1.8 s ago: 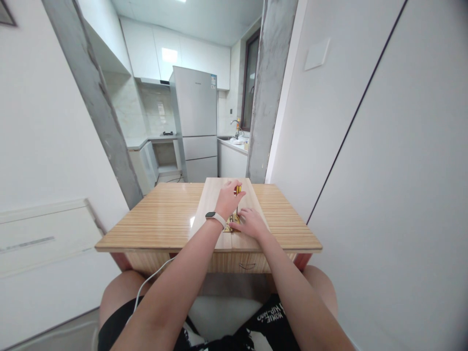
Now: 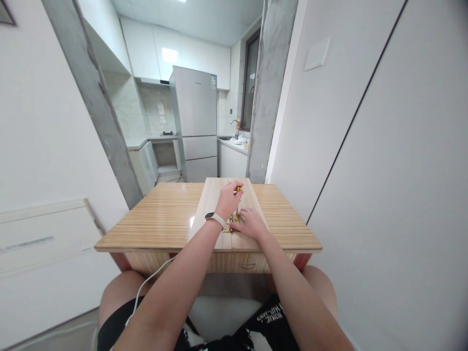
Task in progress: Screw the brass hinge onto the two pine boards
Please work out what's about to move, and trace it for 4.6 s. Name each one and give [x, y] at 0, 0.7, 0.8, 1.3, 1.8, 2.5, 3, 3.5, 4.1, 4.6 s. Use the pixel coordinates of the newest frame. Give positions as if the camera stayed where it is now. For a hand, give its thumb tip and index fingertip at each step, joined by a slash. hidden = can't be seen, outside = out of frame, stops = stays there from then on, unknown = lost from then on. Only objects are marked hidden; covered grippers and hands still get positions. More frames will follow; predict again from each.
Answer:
left hand: [241, 191]/[245, 187] [240, 192]/[244, 185] [242, 192]/[245, 186] [243, 192]/[247, 187] [245, 193]/[246, 187] [241, 192]/[241, 188] [241, 194]/[241, 185] [240, 197]/[237, 189] [229, 227]/[226, 211] [231, 228]/[227, 214]
right hand: [230, 224]/[237, 218] [230, 224]/[238, 219] [230, 224]/[238, 219] [230, 224]/[237, 219] [230, 224]/[238, 219] [230, 224]/[237, 218] [235, 211]/[238, 208] [234, 180]/[231, 186] [236, 175]/[239, 189] [228, 183]/[231, 192]

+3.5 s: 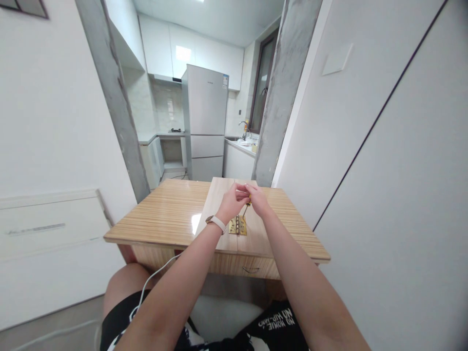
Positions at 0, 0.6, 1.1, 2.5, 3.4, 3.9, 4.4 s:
left hand: [249, 200]/[246, 192] [236, 229]/[233, 213] stops
right hand: [244, 182]/[240, 188] [246, 178]/[248, 191] [237, 185]/[240, 194] [239, 187]/[237, 190] unknown

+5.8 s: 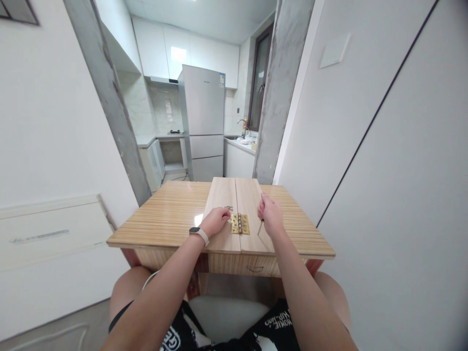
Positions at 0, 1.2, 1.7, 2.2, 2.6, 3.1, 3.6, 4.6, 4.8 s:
yellow and black screwdriver: [262, 220] [263, 221] [262, 217] [250, 204] [242, 199] [239, 199] stops
right hand: [261, 190]/[265, 209] [260, 192]/[266, 211] [260, 196]/[263, 211] [252, 184]/[254, 193] [244, 183]/[245, 191] [239, 185]/[240, 191] [232, 185]/[230, 187] [233, 193]/[231, 194] [232, 194]/[236, 195]

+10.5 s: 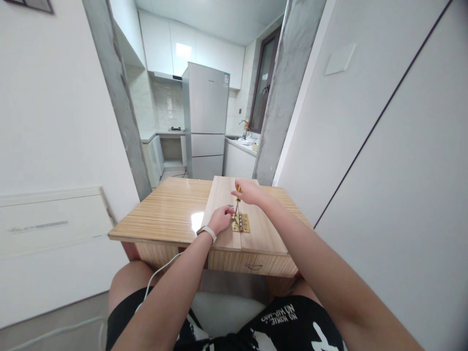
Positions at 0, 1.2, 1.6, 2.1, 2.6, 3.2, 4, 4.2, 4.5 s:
right hand: [233, 193]/[237, 192] [231, 185]/[235, 190] [240, 183]/[236, 186] [236, 183]/[236, 186] [241, 182]/[237, 187] stops

